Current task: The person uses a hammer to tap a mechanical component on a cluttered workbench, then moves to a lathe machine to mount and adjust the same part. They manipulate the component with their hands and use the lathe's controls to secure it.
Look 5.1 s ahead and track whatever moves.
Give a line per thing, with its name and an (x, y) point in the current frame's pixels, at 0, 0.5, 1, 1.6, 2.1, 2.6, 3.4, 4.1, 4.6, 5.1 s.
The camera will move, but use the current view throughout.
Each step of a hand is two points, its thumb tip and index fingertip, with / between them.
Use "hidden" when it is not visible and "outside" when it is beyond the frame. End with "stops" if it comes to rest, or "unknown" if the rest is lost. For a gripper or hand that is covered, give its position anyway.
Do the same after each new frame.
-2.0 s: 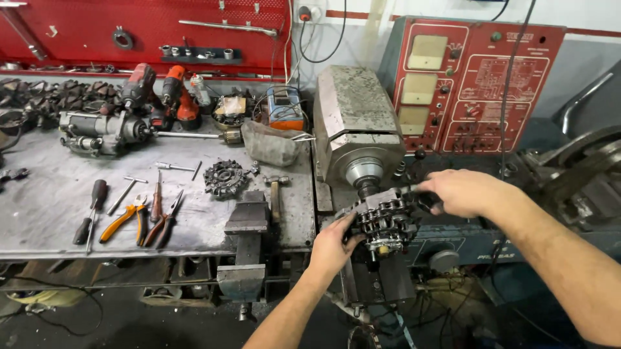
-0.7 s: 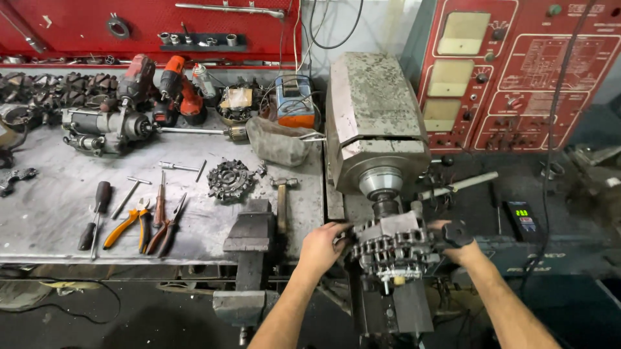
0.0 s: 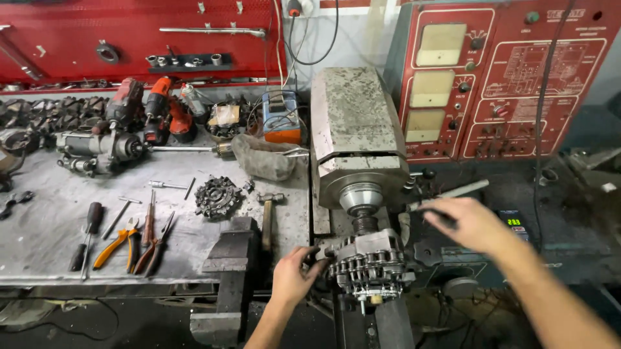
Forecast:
silver alternator with ribbed pulley: (369, 262) (378, 263) (378, 263) (378, 263) (383, 258) stops
black star-shaped clamp knob: (428, 254) (438, 253) (445, 246) (439, 246) (440, 244) (438, 242) (438, 254) (448, 241) (453, 244) (446, 246)
left hand: (322, 263)/(315, 249) (316, 333)/(312, 326) outside/(314, 345) (339, 292)/(341, 270) (350, 279)/(353, 247) (350, 280)/(353, 249) (349, 280)/(352, 248) (354, 279)/(354, 248) (332, 342)/(328, 327) outside
right hand: (430, 231)/(420, 215) (432, 256)/(468, 247) (432, 248)/(466, 235) (435, 254)/(442, 227) (427, 257)/(443, 237) (424, 253)/(454, 239) (431, 269)/(433, 232) (434, 247)/(453, 245) (439, 250)/(469, 258) (434, 256)/(459, 249)

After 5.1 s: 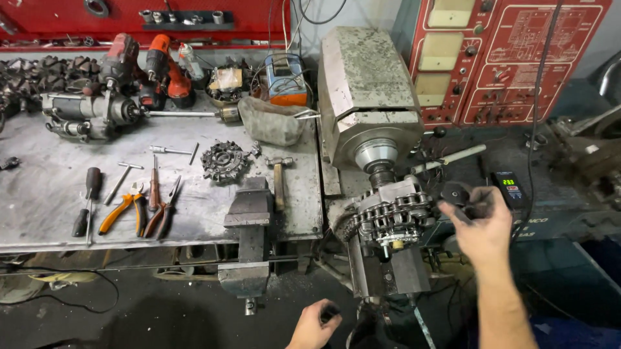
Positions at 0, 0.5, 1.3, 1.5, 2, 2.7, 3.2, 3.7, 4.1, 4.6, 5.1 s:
left hand: (339, 318)/(337, 312) (344, 330)/(339, 321) (359, 315)/(350, 302) (369, 301)/(368, 295) (373, 308)/(361, 299) (345, 298)/(342, 290) (333, 275)/(338, 263) (366, 308)/(353, 297) (359, 311)/(350, 292) (330, 234)/(324, 222) (339, 220)/(342, 205)
right hand: (441, 206)/(464, 197) (442, 193)/(477, 191) (463, 215)/(433, 179) (451, 222)/(436, 179) (448, 223)/(437, 174) (471, 227)/(463, 182) (464, 225)/(461, 177) (460, 224)/(459, 178) (451, 208)/(451, 171) (446, 216)/(433, 194) (429, 223)/(417, 209)

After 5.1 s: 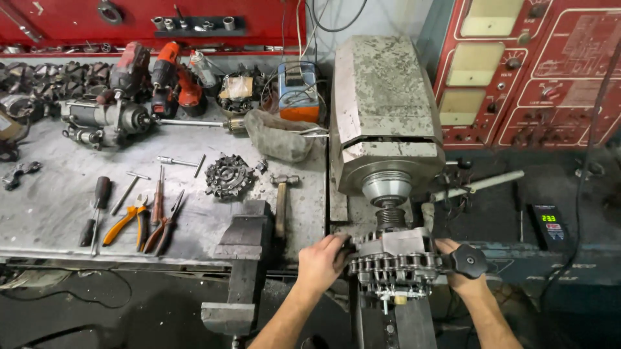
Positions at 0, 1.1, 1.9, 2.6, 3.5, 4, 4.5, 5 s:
silver alternator with ribbed pulley: (394, 262) (394, 280) (401, 269) (400, 261) stops
black star-shaped clamp knob: (469, 261) (474, 267) (487, 281) (468, 260) (468, 249) (473, 255) stops
bundle of test wires with connectors: (462, 195) (462, 195) (462, 195) (462, 195) (462, 195) (459, 191) (489, 226) (371, 331)
left hand: (343, 252)/(347, 236) (371, 289)/(362, 255) (374, 285)/(363, 252) (343, 306)/(335, 279) (331, 345)/(328, 327) unknown
right hand: (447, 257)/(435, 240) (464, 268)/(490, 248) (463, 262)/(488, 239) (465, 265)/(487, 253) (455, 255)/(482, 249) (460, 198)/(479, 202) (484, 233)/(499, 226) (381, 328)/(384, 319)

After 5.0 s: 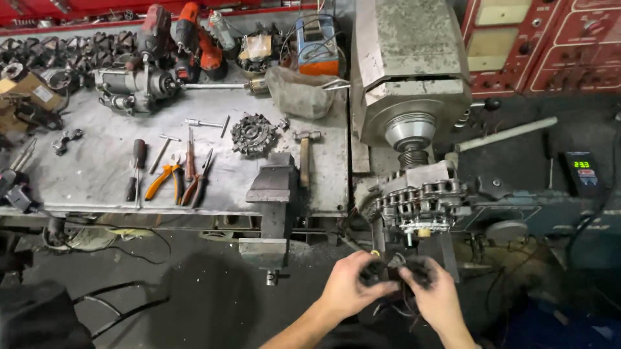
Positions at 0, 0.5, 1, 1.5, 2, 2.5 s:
bundle of test wires with connectors: (396, 270) (400, 261) (403, 255) (400, 250) (412, 262) (395, 257)
left hand: (394, 286)/(386, 260) (394, 255)/(391, 242) (383, 273)/(383, 254) (381, 257)/(379, 246) (404, 253)/(401, 242) (389, 253)/(387, 243)
right hand: (405, 270)/(408, 263) (410, 258)/(417, 253) (400, 256)/(414, 245) (402, 258)/(410, 244) (450, 256)/(454, 248) (495, 213)/(486, 184)

